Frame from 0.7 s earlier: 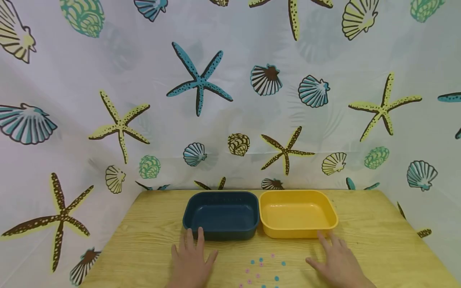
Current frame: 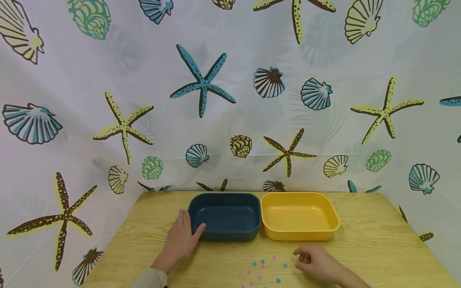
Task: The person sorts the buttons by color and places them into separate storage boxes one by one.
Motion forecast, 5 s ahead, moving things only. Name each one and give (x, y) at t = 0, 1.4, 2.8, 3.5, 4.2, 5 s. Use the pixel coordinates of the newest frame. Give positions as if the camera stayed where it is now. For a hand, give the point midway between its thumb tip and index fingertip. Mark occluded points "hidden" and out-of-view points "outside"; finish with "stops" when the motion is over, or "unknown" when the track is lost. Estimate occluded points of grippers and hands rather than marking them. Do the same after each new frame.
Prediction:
small pink button: (274, 258) hidden (276, 252) (268, 240) (261, 228) (254, 217)
right hand: (275, 248) (257, 247) (258, 244) (251, 231) (244, 220) (239, 210)

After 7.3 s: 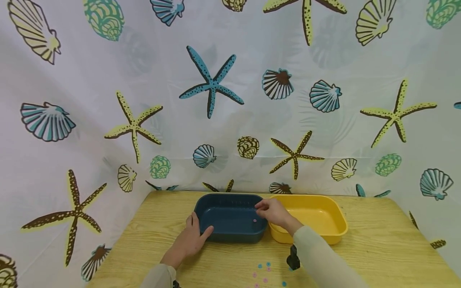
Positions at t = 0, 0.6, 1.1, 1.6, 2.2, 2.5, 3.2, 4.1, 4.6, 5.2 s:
small pink button: (269, 270) (269, 270) (269, 270) (269, 270) (269, 270) (268, 269) hidden (268, 253) (266, 246) (262, 231)
right hand: (241, 204) (248, 220) (253, 244) (252, 256) (252, 257) (252, 257) (256, 254) (252, 242) (250, 236) (246, 222)

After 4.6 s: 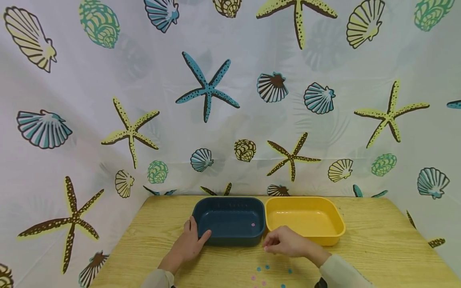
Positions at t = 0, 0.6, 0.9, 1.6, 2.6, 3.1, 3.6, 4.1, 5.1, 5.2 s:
small pink button: (264, 248) (260, 233) (259, 227) (256, 220) (253, 214) (251, 212) (250, 219) stops
right hand: (249, 238) (244, 225) (243, 219) (240, 213) (238, 208) (236, 205) (237, 203) (238, 210) (247, 252) (248, 255)

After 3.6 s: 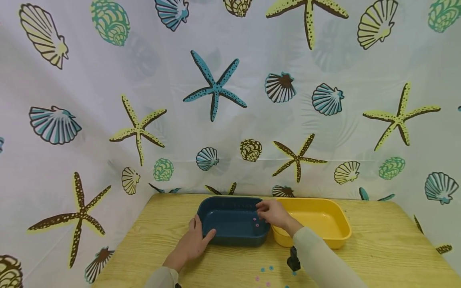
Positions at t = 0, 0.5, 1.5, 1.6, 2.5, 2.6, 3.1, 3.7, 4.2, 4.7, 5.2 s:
small pink button: (268, 284) (268, 284) (268, 284) (268, 284) (268, 284) (268, 284) (268, 284) (269, 274) (270, 267) (268, 252) (265, 239)
right hand: (242, 203) (243, 210) (251, 253) (252, 255) (250, 267) (250, 268) (250, 269) (254, 266) (254, 254) (251, 241) (249, 231)

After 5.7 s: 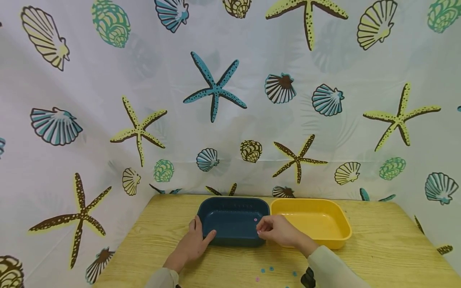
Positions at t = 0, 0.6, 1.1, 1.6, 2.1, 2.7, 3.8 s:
small pink button: (259, 232) (253, 227) (252, 223) (252, 220) (247, 226) stops
right hand: (244, 224) (238, 219) (237, 214) (236, 212) (236, 209) (238, 221) (241, 263)

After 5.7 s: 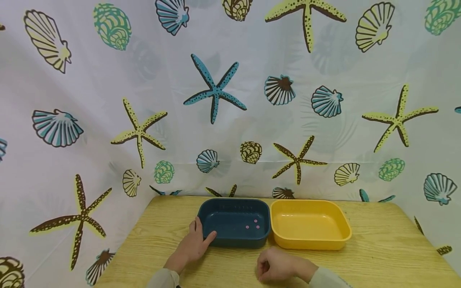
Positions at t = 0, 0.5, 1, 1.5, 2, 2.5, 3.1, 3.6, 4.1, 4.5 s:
small pink button: (259, 270) (260, 259) (262, 243) (261, 230) (258, 220) (255, 215) (253, 213) (251, 225) stops
right hand: (246, 264) (246, 247) (246, 234) (245, 222) (242, 212) (240, 208) (238, 205) (241, 206) (244, 216) (244, 233)

